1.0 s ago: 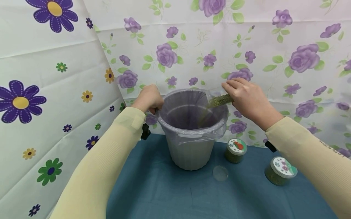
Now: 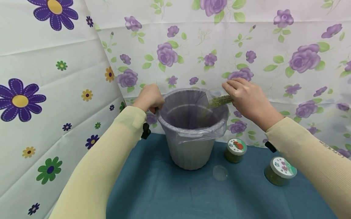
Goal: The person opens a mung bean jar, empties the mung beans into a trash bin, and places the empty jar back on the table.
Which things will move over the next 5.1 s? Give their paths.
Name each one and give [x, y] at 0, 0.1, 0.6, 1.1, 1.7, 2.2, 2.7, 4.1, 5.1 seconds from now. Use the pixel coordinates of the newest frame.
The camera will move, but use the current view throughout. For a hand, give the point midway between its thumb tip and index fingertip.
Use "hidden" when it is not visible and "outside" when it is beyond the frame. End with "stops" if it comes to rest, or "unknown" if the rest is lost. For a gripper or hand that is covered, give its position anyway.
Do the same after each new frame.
tall clear plastic jar: [220, 97] [220, 97] [220, 97] [219, 97] [220, 98] [219, 98] [218, 98] [216, 100] [214, 100]

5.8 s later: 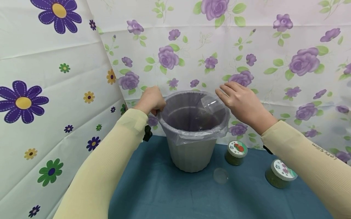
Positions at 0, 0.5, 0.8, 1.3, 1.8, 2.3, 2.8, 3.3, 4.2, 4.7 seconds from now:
tall clear plastic jar: [214, 102] [216, 102] [219, 100] [232, 98] [246, 102] [251, 112] [258, 127] [260, 139] [257, 145] [257, 146]
right hand: [218, 94] [220, 96] [223, 100] [233, 103] [243, 108] [247, 118] [254, 130] [255, 140] [253, 147] [253, 149]

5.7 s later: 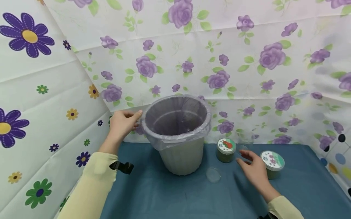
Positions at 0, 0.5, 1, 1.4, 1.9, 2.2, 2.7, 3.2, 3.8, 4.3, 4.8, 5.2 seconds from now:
short clear mung bean jar: [225, 155] [225, 155] [225, 155] [225, 155] [225, 155] [226, 153] [227, 155] [230, 157] [228, 164] [228, 170] [224, 180] [223, 183]
jar lid with red and green label: [227, 145] [227, 145] [227, 145] [227, 145] [227, 145] [226, 145] [227, 146] [229, 147] [227, 153] [220, 161] [211, 175] [209, 180]
left hand: [139, 113] [143, 131] [181, 167] [193, 183] [193, 188] [191, 189] [191, 190] [193, 190] [194, 185] [196, 175] [207, 176] [209, 178]
right hand: [234, 152] [233, 156] [231, 158] [233, 154] [227, 150] [222, 150] [222, 151] [225, 153] [225, 160] [222, 166] [215, 176] [213, 180]

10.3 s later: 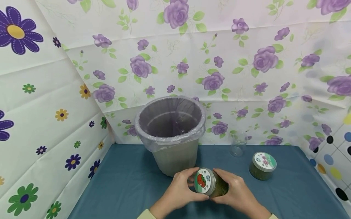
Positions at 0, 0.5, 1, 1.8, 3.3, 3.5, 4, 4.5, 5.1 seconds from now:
short clear mung bean jar: [217, 184] [217, 184] [217, 186] [217, 186] [218, 181] [220, 175] [230, 163] stops
jar lid with red and green label: [203, 181] [203, 181] [203, 183] [203, 182] [195, 180] [192, 181] [190, 185] stops
left hand: [202, 178] [202, 178] [202, 179] [203, 181] [195, 177] [193, 178] [191, 181] stops
right hand: [208, 181] [208, 181] [208, 183] [208, 182] [213, 178] [217, 173] [227, 160] [229, 160] unknown

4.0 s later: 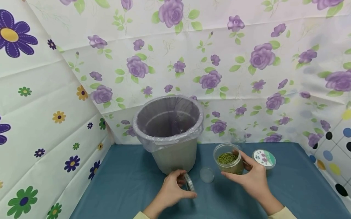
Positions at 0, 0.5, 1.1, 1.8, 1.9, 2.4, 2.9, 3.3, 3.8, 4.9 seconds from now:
short clear mung bean jar: [229, 161] [230, 161] [230, 161] [229, 161] [229, 161] [232, 156] [239, 144] [247, 128] [257, 121] [237, 109]
left hand: [190, 180] [190, 179] [189, 181] [188, 188] [187, 188] [185, 182] [180, 168] [160, 134] [137, 113] [136, 122]

